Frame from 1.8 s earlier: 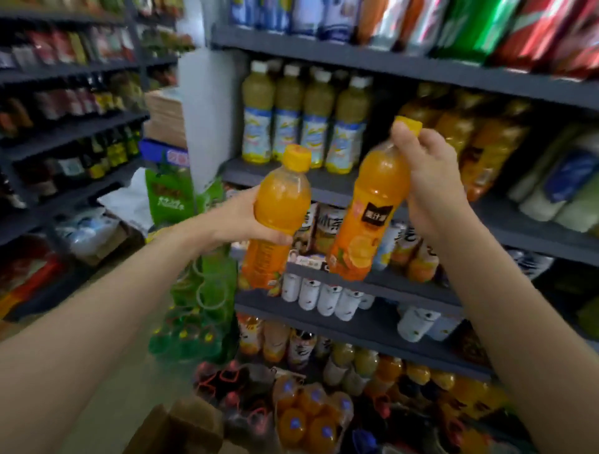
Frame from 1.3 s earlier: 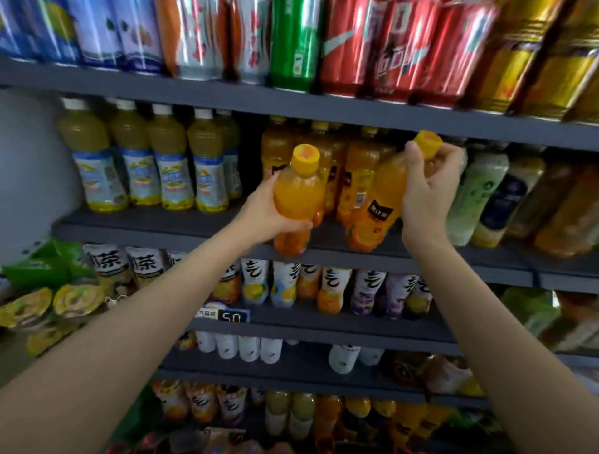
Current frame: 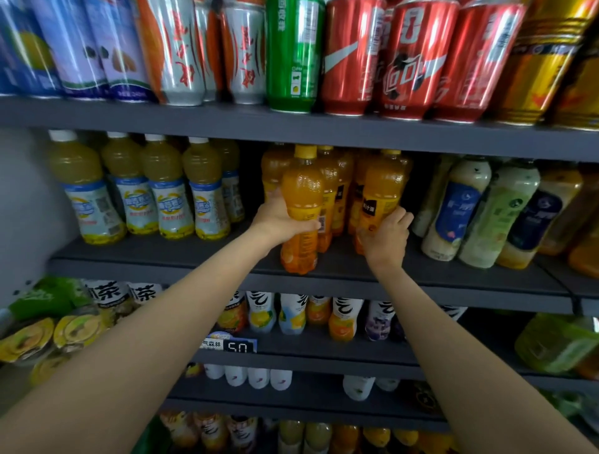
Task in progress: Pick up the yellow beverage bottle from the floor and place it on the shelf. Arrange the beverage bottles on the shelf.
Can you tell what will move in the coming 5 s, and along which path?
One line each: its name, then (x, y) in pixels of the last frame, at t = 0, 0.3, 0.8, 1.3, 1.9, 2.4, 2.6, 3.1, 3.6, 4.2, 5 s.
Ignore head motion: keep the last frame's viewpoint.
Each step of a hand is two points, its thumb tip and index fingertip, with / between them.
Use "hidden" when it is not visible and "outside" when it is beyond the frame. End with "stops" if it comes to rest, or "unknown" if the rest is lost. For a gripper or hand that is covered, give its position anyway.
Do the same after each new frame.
orange juice bottle with yellow cap: (301, 208) (323, 211) (362, 204) (360, 198) hidden hidden hidden hidden (355, 208) stops
orange juice bottle with yellow cap: (379, 201) (388, 202) (404, 198) (405, 201) (405, 201) (405, 201) (405, 201) (405, 201) (405, 201) hidden hidden
orange juice bottle with yellow cap: outside outside outside outside outside outside outside outside outside (388, 216) (392, 203)
left hand: (321, 222)/(300, 188) (331, 242)/(312, 196) (368, 222)/(345, 190) (311, 263)/(313, 231) outside outside outside outside (6, 447)/(15, 372) (322, 236)/(327, 207) (319, 239)/(331, 211)
right hand: (359, 225)/(391, 213) (372, 230)/(399, 209) (386, 219)/(418, 202) (353, 234)/(368, 209) outside outside outside outside outside (363, 230)/(403, 202) (378, 220)/(414, 209)

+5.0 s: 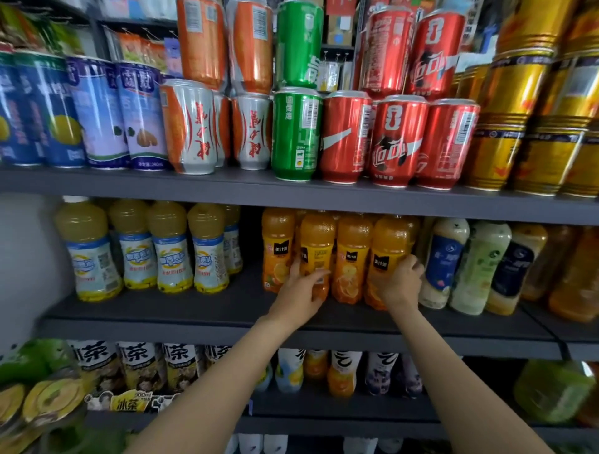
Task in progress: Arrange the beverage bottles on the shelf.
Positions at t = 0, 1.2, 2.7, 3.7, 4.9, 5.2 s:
orange juice bottle with yellow cap: (388, 260) (310, 278) stops
yellow drink bottle with white cap and blue label: (89, 249) (94, 244) (84, 248) (104, 243) (93, 234) (82, 233)
yellow drink bottle with white cap and blue label: (135, 245) (135, 245) (140, 251) (158, 248) (129, 253) (155, 248)
yellow drink bottle with white cap and blue label: (209, 248) (230, 246) (217, 247) stops
left hand: (318, 291)/(329, 264) (101, 276)/(78, 265) (97, 273)/(72, 266) (112, 266)/(97, 255) (127, 279)/(110, 269) (111, 264)/(99, 255)
right hand: (373, 271)/(405, 260) (213, 268)/(240, 260) (116, 279)/(158, 262) (139, 272)/(176, 257) (103, 268)/(134, 253) (136, 258)/(171, 244)

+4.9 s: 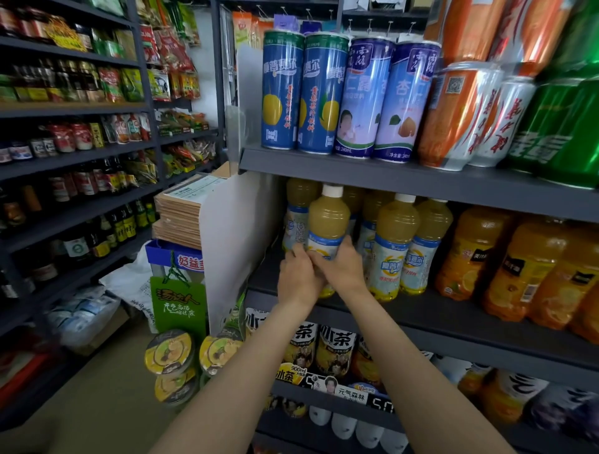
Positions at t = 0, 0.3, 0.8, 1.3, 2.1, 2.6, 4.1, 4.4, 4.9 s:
yellow drink bottle with white cap and blue label: (298, 217) (298, 216) (302, 214) (306, 215) (323, 211) (323, 211) (323, 211) (315, 209) (317, 219)
yellow drink bottle with white cap and blue label: (327, 239) (341, 236) (342, 237) (342, 237) (342, 236) (304, 226) (281, 241) (276, 238) (276, 237)
yellow drink bottle with white cap and blue label: hidden hidden hidden (290, 211) (291, 216) (287, 197) stops
left hand: (322, 264)/(302, 251) (298, 246)/(284, 235) (310, 242)/(283, 231) (318, 249)/(297, 235) (296, 246)/(278, 228) (308, 262)/(291, 236) (299, 255)/(274, 243) (293, 251)/(270, 240) (293, 251)/(271, 239)
right hand: (308, 251)/(328, 240) (325, 244)/(351, 233) (326, 244)/(355, 231) (325, 243)/(355, 232) (326, 242)/(355, 230) (286, 238)/(312, 223) (314, 256)/(314, 244) (314, 232)/(330, 232) (317, 245)/(333, 234)

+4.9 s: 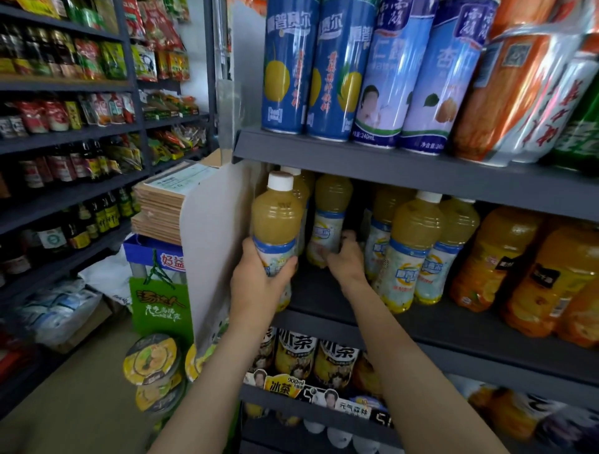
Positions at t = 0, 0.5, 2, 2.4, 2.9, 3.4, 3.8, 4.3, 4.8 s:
yellow drink bottle with white cap and blue label: (276, 239) (275, 239) (285, 219) stops
yellow drink bottle with white cap and blue label: (408, 253) (408, 253) (408, 253) (408, 253) (408, 253) (408, 250) (357, 241) (324, 231) (325, 233)
left hand: (296, 256)/(270, 241) (296, 256)/(268, 239) (292, 264)/(263, 246) (290, 265)/(264, 247) (291, 265)/(264, 248) (306, 291)/(299, 259) (326, 265)/(309, 247) stops
right hand: (320, 246)/(337, 234) (321, 247)/(336, 238) (322, 255)/(341, 238) (319, 258)/(336, 245) (319, 257)/(335, 246) (389, 269)/(433, 250) (333, 274)/(363, 265) (314, 285)/(331, 257) (364, 255)/(393, 247)

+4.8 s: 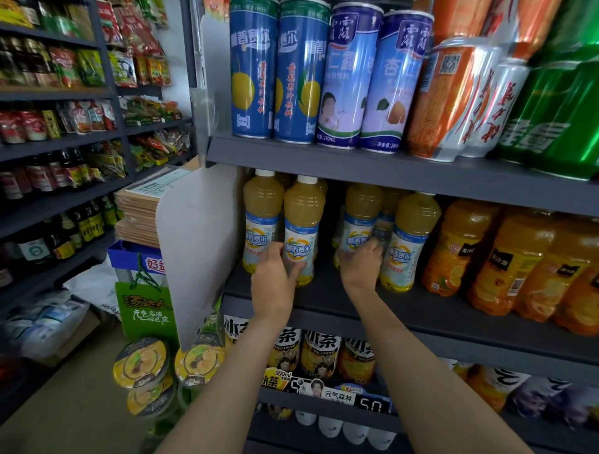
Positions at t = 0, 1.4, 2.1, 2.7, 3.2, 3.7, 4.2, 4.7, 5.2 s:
yellow drink bottle with white cap and blue label: (301, 230) (297, 196) (297, 196) (297, 196) (297, 196) (297, 196) (302, 228) (306, 231) (313, 209)
yellow drink bottle with white cap and blue label: (408, 242) (408, 242) (411, 236) (350, 228) (343, 223) hidden hidden hidden hidden
yellow drink bottle with white cap and blue label: (358, 227) (309, 248) (311, 251) (312, 250) (317, 252) (349, 241) (351, 239) (364, 236) (364, 236)
yellow drink bottle with white cap and blue label: (387, 223) (387, 223) (387, 223) (387, 223) (387, 223) (387, 223) (387, 223) (386, 226) (395, 246)
yellow drink bottle with white cap and blue label: hidden (348, 211) (368, 218) stops
left hand: (302, 258)/(284, 246) (331, 257)/(298, 237) (328, 256)/(298, 238) (328, 257)/(298, 238) (330, 255)/(298, 237) (362, 250)/(327, 226) (307, 271)/(282, 249) (304, 273)/(293, 251) (377, 263)/(347, 239)
right hand: (341, 249)/(368, 240) (338, 248)/(353, 233) (384, 263)/(418, 253) (328, 259)/(353, 246) (327, 251)/(353, 236) (331, 279)/(342, 258) (324, 278)/(350, 261) (379, 246)/(407, 241) (377, 271)/(396, 261)

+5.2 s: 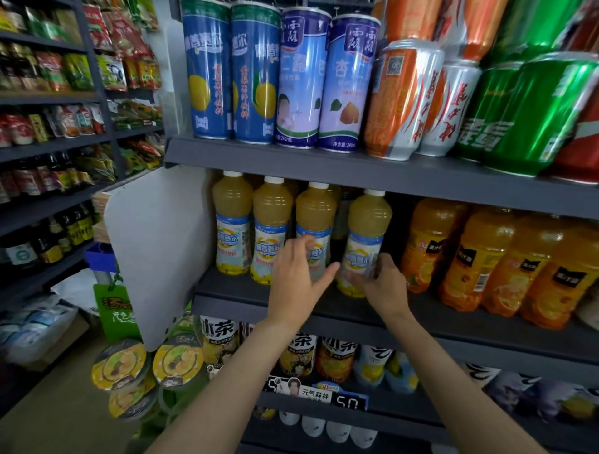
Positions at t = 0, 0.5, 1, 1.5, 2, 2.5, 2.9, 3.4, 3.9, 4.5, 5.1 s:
yellow drink bottle with white cap and blue label: (363, 243) (286, 252) (284, 248) (285, 247) (285, 247) (302, 251) (354, 247) (353, 240) (357, 239) stops
yellow drink bottle with white cap and blue label: (327, 216) (327, 216) (343, 206) (357, 229) (354, 226) (352, 227) hidden hidden hidden hidden hidden
left hand: (339, 260)/(314, 238) (306, 253)/(280, 239) (301, 253)/(277, 231) (302, 250)/(278, 237) (304, 251)/(281, 234) (320, 256)/(297, 239) (371, 253)/(342, 240) (314, 274)/(292, 248) (316, 272)/(296, 244) (320, 271)/(299, 243) (248, 262)/(221, 241)
right hand: (346, 268)/(367, 259) (341, 249)/(349, 243) (334, 223)/(346, 219) (346, 255)/(363, 245) (346, 262)/(367, 241) (354, 261)/(371, 241) (339, 298)/(349, 266) (345, 279)/(367, 253) (353, 277)/(367, 254) (354, 278)/(371, 254) (258, 270)/(287, 250)

